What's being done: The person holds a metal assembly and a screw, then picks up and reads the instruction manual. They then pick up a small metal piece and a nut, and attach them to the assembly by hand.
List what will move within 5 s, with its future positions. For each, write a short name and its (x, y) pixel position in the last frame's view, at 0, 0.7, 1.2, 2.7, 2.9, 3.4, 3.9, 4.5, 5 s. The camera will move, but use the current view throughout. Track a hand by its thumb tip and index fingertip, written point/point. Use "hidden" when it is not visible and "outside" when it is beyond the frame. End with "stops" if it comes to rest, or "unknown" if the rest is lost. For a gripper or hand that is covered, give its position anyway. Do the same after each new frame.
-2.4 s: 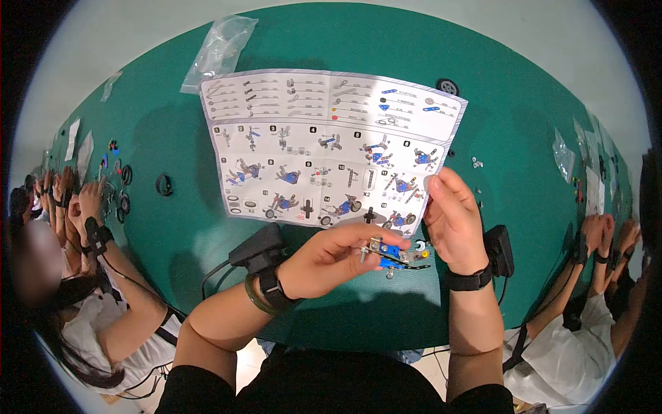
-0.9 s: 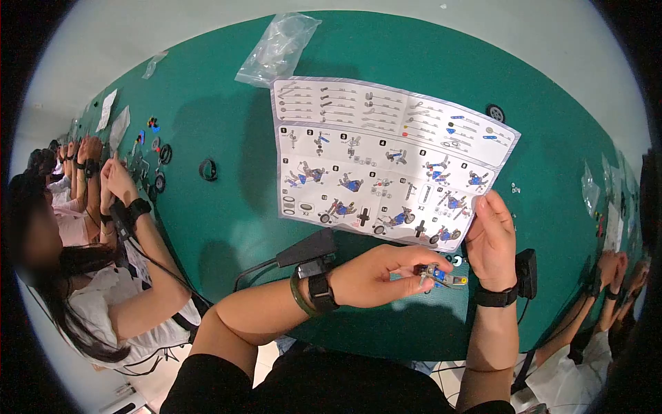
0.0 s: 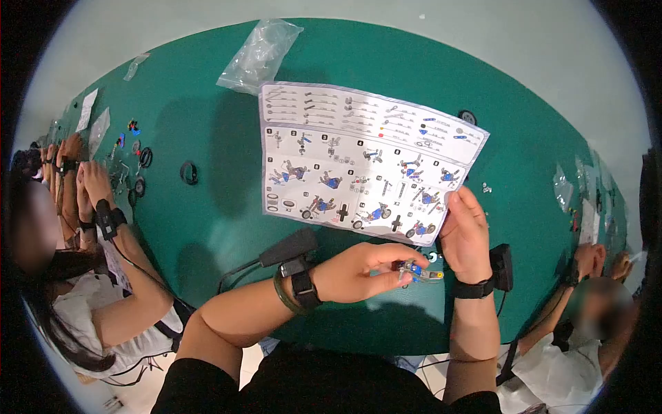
instruction sheet: (364, 162) (362, 88) (343, 112) stops
blue and silver metal assembly: (416, 272) (411, 271) (412, 260) (401, 245) (401, 245) (402, 241) (404, 235) (401, 239) (395, 237)
left hand: (408, 281)/(425, 263) (402, 280)/(422, 262) (398, 262)/(418, 247) (394, 233)/(414, 224) (395, 243)/(414, 226) (399, 261)/(414, 229) (394, 255)/(410, 219) (396, 254)/(408, 221) (390, 251)/(396, 222)
right hand: (454, 195)/(439, 181) (442, 99)/(433, 91) (448, 126)/(446, 110) (410, 251)/(414, 242) (406, 252)/(412, 242) (400, 257)/(409, 249) (401, 255)/(413, 254) (403, 256)/(406, 241) (399, 251)/(404, 237)

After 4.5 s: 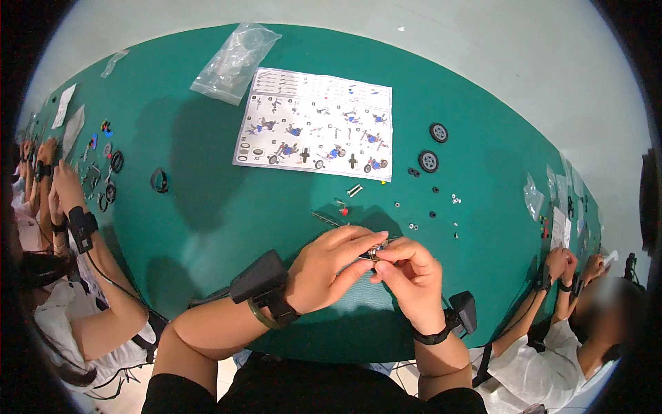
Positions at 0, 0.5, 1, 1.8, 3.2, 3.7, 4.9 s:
left hand: (369, 266)/(381, 234) (363, 264)/(369, 235) (364, 266)/(374, 249) (355, 279)/(380, 263) (355, 284)/(384, 269) stops
right hand: (376, 269)/(379, 255) (372, 264)/(377, 250) (374, 263)/(379, 254) (382, 272)/(374, 262) (377, 280)/(383, 277) (382, 276)/(375, 268) (380, 279)/(374, 270)

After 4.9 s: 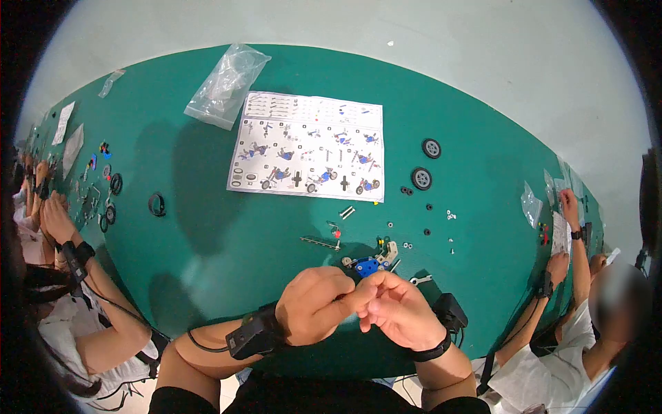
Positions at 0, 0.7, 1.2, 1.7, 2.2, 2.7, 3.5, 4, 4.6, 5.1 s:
right hand: (373, 301)/(367, 291) (378, 296)/(368, 288) (376, 296)/(367, 285) stops

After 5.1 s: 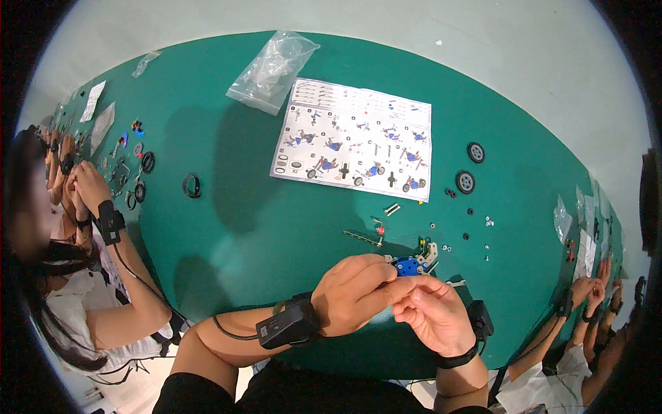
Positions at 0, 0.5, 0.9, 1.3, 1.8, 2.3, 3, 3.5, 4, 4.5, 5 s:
left hand: (391, 297)/(413, 281) (387, 300)/(413, 283) (385, 303)/(412, 283) (384, 300)/(411, 284) (383, 296)/(411, 282) (383, 300)/(414, 283) (386, 298)/(412, 285) (383, 299)/(416, 284) (385, 301)/(412, 281) (389, 318)/(420, 306) (389, 330)/(417, 324)
right hand: (418, 292)/(406, 281) (418, 293)/(408, 282) (416, 298)/(406, 283) (421, 295)/(405, 283) (422, 291)/(404, 278) (421, 293)/(408, 282) (417, 290)/(407, 284) (416, 289)/(409, 285) (417, 293)/(410, 285) (412, 321)/(417, 310) (404, 345)/(419, 326)

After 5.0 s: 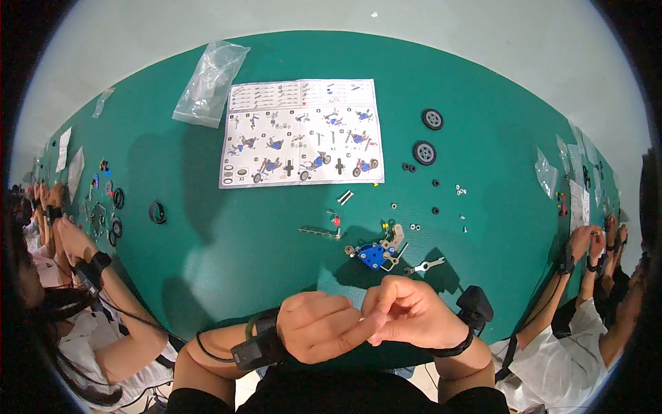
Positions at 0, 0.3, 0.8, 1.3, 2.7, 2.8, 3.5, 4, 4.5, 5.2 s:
left hand: (356, 325)/(380, 318) (347, 323)/(371, 307) (349, 302)/(375, 290) (349, 304)/(369, 285) (347, 299)/(368, 278) (347, 298)/(370, 279) (348, 295)/(369, 275) (349, 296)/(370, 275) (348, 298)/(373, 279) (349, 293)/(369, 272)
right hand: (371, 340)/(383, 319) (370, 329)/(373, 310) (377, 301)/(373, 287) (374, 296)/(369, 290) (376, 291)/(366, 282) (375, 292)/(368, 282) (377, 289)/(364, 281) (371, 290)/(361, 278) (370, 291)/(368, 284) (376, 285)/(361, 275)

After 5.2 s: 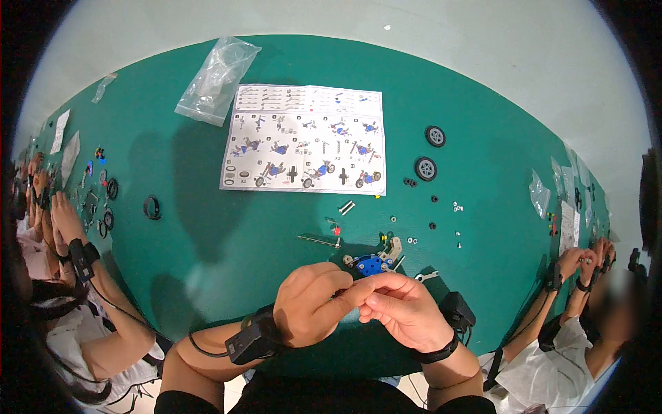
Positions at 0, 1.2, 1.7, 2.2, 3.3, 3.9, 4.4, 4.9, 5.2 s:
left hand: (347, 302)/(370, 283) (347, 298)/(370, 287) (354, 311)/(377, 297) (347, 301)/(370, 286) (349, 302)/(372, 287) (349, 298)/(369, 285) (345, 292)/(368, 281) stops
right hand: (375, 296)/(361, 286) (372, 302)/(375, 293) (363, 313)/(363, 298) (371, 298)/(360, 290) (366, 299)/(366, 294) (370, 297)/(367, 296) (370, 294)/(363, 296) (372, 294)/(359, 292) (371, 295)/(359, 292)

